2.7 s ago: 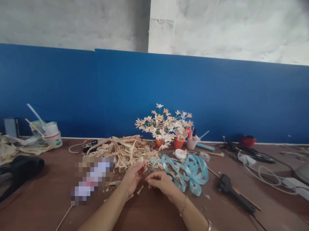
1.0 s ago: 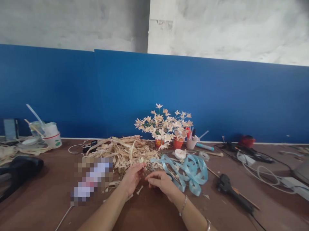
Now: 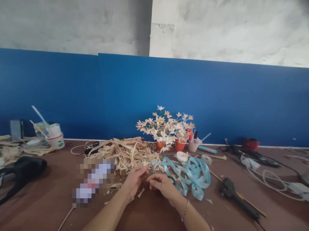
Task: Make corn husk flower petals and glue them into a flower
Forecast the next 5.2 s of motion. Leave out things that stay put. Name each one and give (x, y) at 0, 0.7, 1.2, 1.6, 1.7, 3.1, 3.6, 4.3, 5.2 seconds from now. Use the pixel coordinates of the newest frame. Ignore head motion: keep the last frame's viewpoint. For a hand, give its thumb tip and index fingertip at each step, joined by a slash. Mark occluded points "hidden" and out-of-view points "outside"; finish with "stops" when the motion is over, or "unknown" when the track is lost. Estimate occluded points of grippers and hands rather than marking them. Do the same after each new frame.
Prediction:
black hot glue gun: (235, 195) (235, 195) (235, 195) (235, 195) (235, 195) (235, 195) (235, 195) (235, 195) (236, 181)
left hand: (147, 167)/(148, 169) (147, 167)/(149, 170) (148, 167)/(149, 168) (146, 167)/(147, 168) (146, 167)/(148, 168) (150, 170)/(150, 173) (154, 176)/(153, 181) (154, 175)/(152, 179) (153, 172)/(150, 175)
right hand: (148, 180)/(147, 182) (149, 179)/(148, 182) (151, 179)/(148, 182) (150, 179)/(148, 180) (150, 180)/(148, 180) (152, 173)/(152, 177) stops

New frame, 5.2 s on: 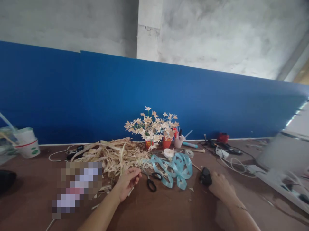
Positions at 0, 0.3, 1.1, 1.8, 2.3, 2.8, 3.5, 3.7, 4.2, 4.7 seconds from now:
black hot glue gun: (211, 169) (211, 165) (152, 171) (153, 172) stops

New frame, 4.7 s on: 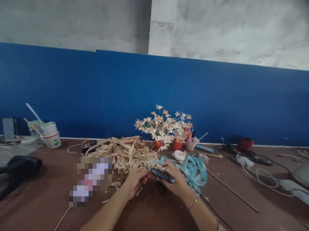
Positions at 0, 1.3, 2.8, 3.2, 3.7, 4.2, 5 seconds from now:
black hot glue gun: (163, 176) (163, 176) (163, 176) (163, 176) (175, 169) (222, 181) (224, 184)
right hand: (163, 177)/(164, 178) (163, 177)/(164, 178) (163, 177)/(163, 177) (162, 177)/(164, 179) (172, 178)/(169, 169) (227, 188)/(225, 185) (162, 162)/(158, 158)

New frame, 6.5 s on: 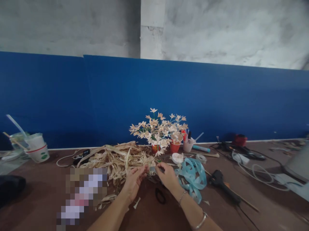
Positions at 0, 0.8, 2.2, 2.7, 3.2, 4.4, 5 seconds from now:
thin wire stem with husk tip: (147, 170) (147, 172) (149, 174) (149, 172) (149, 179) (148, 173) (149, 172)
left hand: (145, 168)/(145, 169) (148, 170)/(148, 173) (150, 172)/(149, 178) (149, 170)/(149, 170) (155, 178)/(150, 166) (149, 170)/(149, 171) (150, 171)/(150, 172)
right hand: (157, 167)/(155, 169) (152, 167)/(153, 172) (151, 170)/(151, 174) (152, 169)/(154, 175) (151, 169)/(153, 174) (152, 172)/(151, 172) (150, 174)/(152, 175)

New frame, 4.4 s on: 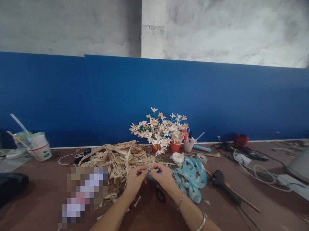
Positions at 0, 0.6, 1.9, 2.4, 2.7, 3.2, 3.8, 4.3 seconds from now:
right hand: (152, 171)/(151, 172) (151, 174)/(152, 174) (155, 173)/(152, 174) (153, 173)/(152, 175) (153, 174)/(151, 175) (153, 174)/(153, 178) (154, 173)/(152, 174) (154, 175)/(152, 177)

